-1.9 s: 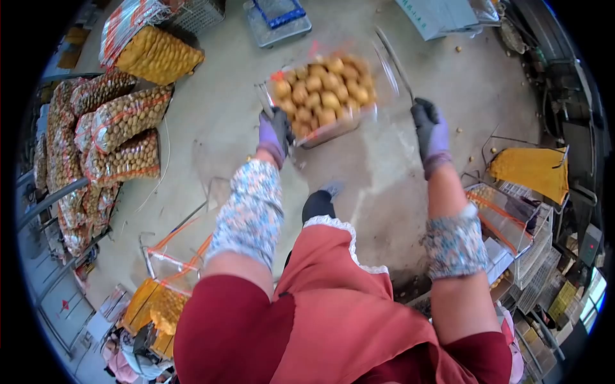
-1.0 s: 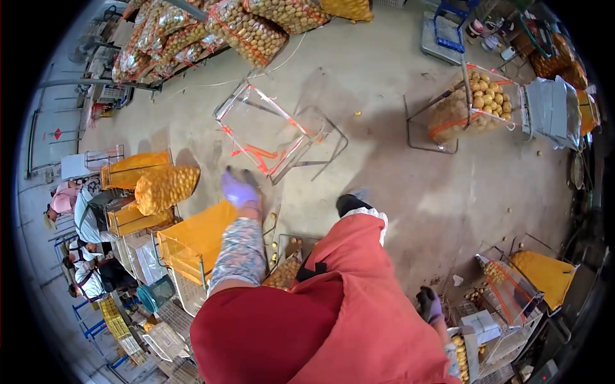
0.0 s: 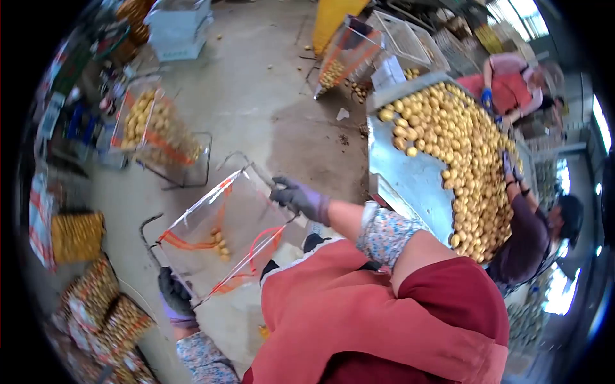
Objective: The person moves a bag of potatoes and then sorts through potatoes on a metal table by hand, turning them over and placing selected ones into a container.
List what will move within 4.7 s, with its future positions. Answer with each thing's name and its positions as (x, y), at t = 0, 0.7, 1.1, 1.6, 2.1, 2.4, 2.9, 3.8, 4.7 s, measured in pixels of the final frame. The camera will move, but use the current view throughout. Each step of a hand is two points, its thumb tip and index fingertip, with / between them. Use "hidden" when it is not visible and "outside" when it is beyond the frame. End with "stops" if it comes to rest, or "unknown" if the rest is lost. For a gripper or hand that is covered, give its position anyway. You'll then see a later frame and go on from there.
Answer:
mostly empty orange-trimmed mesh bag on metal stand: (223, 235) (306, 157) (307, 152) (347, 134) stops
left hand: (162, 272)/(167, 272) (329, 206)/(330, 206) (328, 206)/(329, 207) (378, 155)/(368, 145) (401, 141)/(389, 125) (404, 131)/(393, 115) (408, 136)/(401, 116) (450, 274)/(458, 275) (392, 180)/(398, 167)
right hand: (272, 194)/(267, 184) (448, 247)/(449, 242) (447, 236)/(449, 230) (433, 193)/(432, 184) (442, 175)/(439, 168) (460, 138)/(453, 132) (436, 166)/(429, 156) (450, 279)/(459, 274) (438, 220)/(439, 216)

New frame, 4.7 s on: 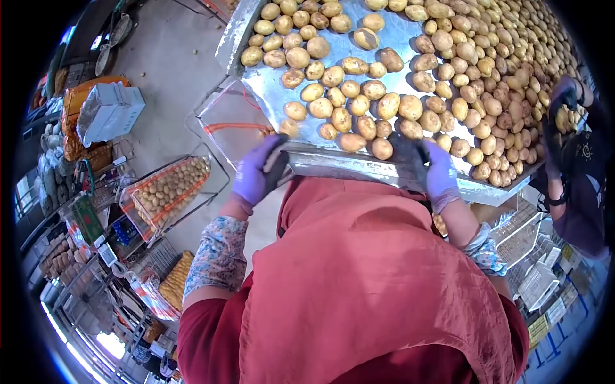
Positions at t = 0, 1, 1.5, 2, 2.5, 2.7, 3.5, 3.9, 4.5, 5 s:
left hand: (288, 161)/(286, 138) (315, 161)/(328, 140) (371, 120)/(377, 88) (416, 154)/(423, 121) (390, 171)/(403, 154) (375, 173)/(388, 155) (328, 134)/(337, 111) (325, 84)/(322, 59) (281, 50)/(275, 28) (350, 142)/(362, 119)
right hand: (411, 153)/(415, 142) (454, 227)/(466, 223) (498, 157)/(523, 155) (430, 158)/(432, 143) (440, 140)/(441, 121) (438, 128)/(440, 109) (384, 130)/(378, 110) (363, 120)/(359, 96) (393, 72)/(395, 46) (481, 145)/(495, 128)

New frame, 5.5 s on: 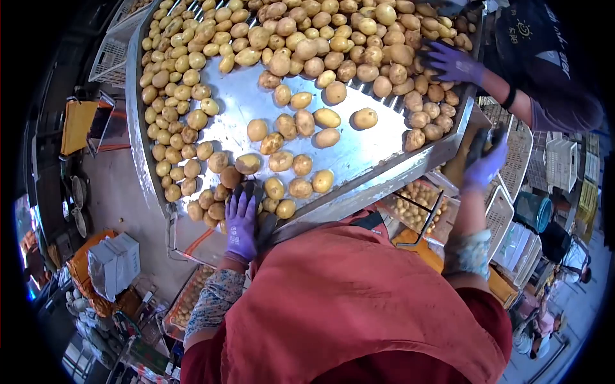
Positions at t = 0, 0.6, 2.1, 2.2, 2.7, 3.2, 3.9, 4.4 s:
left hand: (266, 220)/(256, 195) (295, 226)/(299, 206) (163, 174)/(144, 164) (178, 169)/(166, 157) (159, 159)/(149, 147) (246, 203)/(242, 181) (288, 213)/(285, 188) (280, 221)/(279, 199)
right hand: (482, 131)/(501, 124) (312, 191)/(301, 171) (234, 198)/(216, 198) (231, 197)/(215, 201) (201, 134)/(202, 133) (440, 219)/(442, 203) (325, 186)/(324, 175) (375, 144)/(354, 116)

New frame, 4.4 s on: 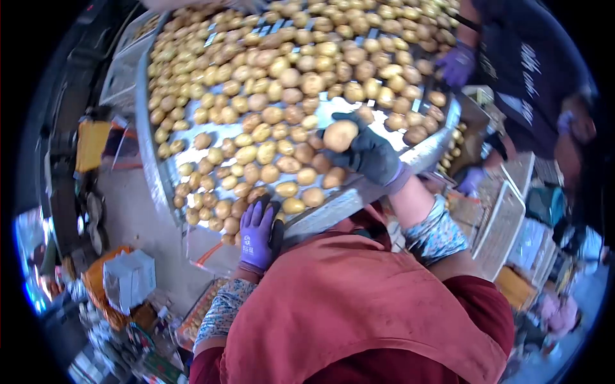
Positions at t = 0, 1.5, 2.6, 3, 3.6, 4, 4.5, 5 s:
left hand: (278, 226)/(276, 204) (264, 247)/(264, 226) (220, 255)/(204, 251) (228, 240)/(214, 222) (254, 214)/(246, 194) (193, 228)/(177, 215) (250, 239)/(249, 221) (261, 241)/(265, 224)
right hand: (353, 142)/(334, 120) (293, 155)/(279, 137) (328, 149)/(317, 136) (284, 176)/(266, 170) (291, 220)/(272, 209) (270, 168)/(253, 163) (371, 208)/(379, 198) (433, 224)/(436, 217)

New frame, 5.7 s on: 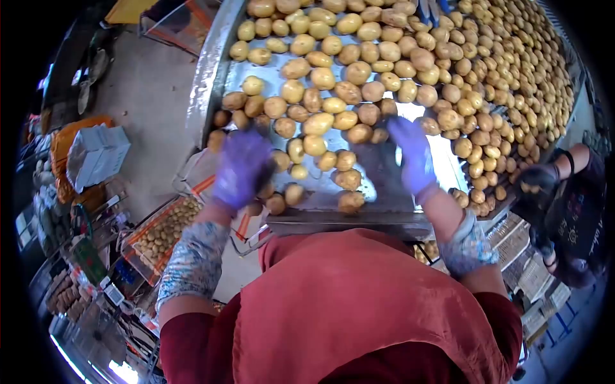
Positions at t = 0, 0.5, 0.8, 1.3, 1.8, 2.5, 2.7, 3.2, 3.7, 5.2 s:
yellow-brown potato: hidden hidden hidden hidden hidden (491, 222) (494, 251) hidden hidden hidden
left hand: (267, 164)/(273, 139) (291, 203)/(308, 188) (311, 119)/(315, 96) (320, 199)/(325, 176) (310, 141)/(304, 113) (297, 199)/(301, 175) (360, 209)/(378, 188) (318, 220)/(333, 202) (256, 104)/(240, 82) (309, 203)/(314, 173)
right hand: (383, 147)/(388, 123) (393, 82)/(407, 63) (355, 204)/(348, 184) (359, 204)/(358, 184) (341, 205)/(340, 182) (478, 220)/(496, 216) (494, 261)/(499, 269) (349, 214)/(356, 185) (382, 137)/(389, 112) (405, 209)/(420, 194)

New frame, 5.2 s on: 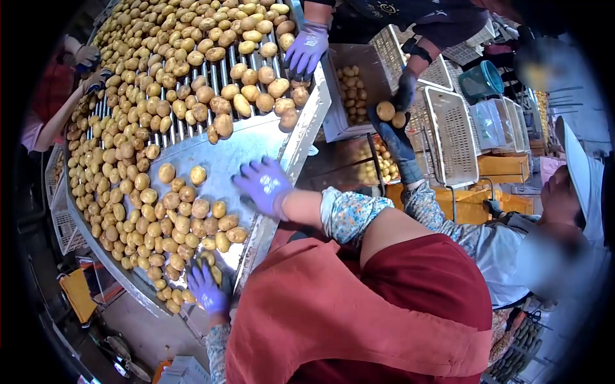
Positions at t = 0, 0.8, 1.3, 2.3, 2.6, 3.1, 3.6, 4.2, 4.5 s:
left hand: (225, 273)/(203, 260) (216, 281)/(196, 274) (185, 264)/(170, 258) (148, 285)/(136, 285) (186, 255)/(175, 244) (218, 270)/(213, 260) (209, 293)/(196, 284) (198, 291)/(186, 280) (235, 264)/(227, 249)
right hand: (246, 201)/(238, 182) (241, 259)/(220, 265) (197, 221)/(187, 227) (173, 225)/(159, 210) (162, 259)/(150, 257) (179, 302)/(175, 303) (162, 183)/(156, 175) (218, 143)/(207, 120) (235, 247)/(217, 244)

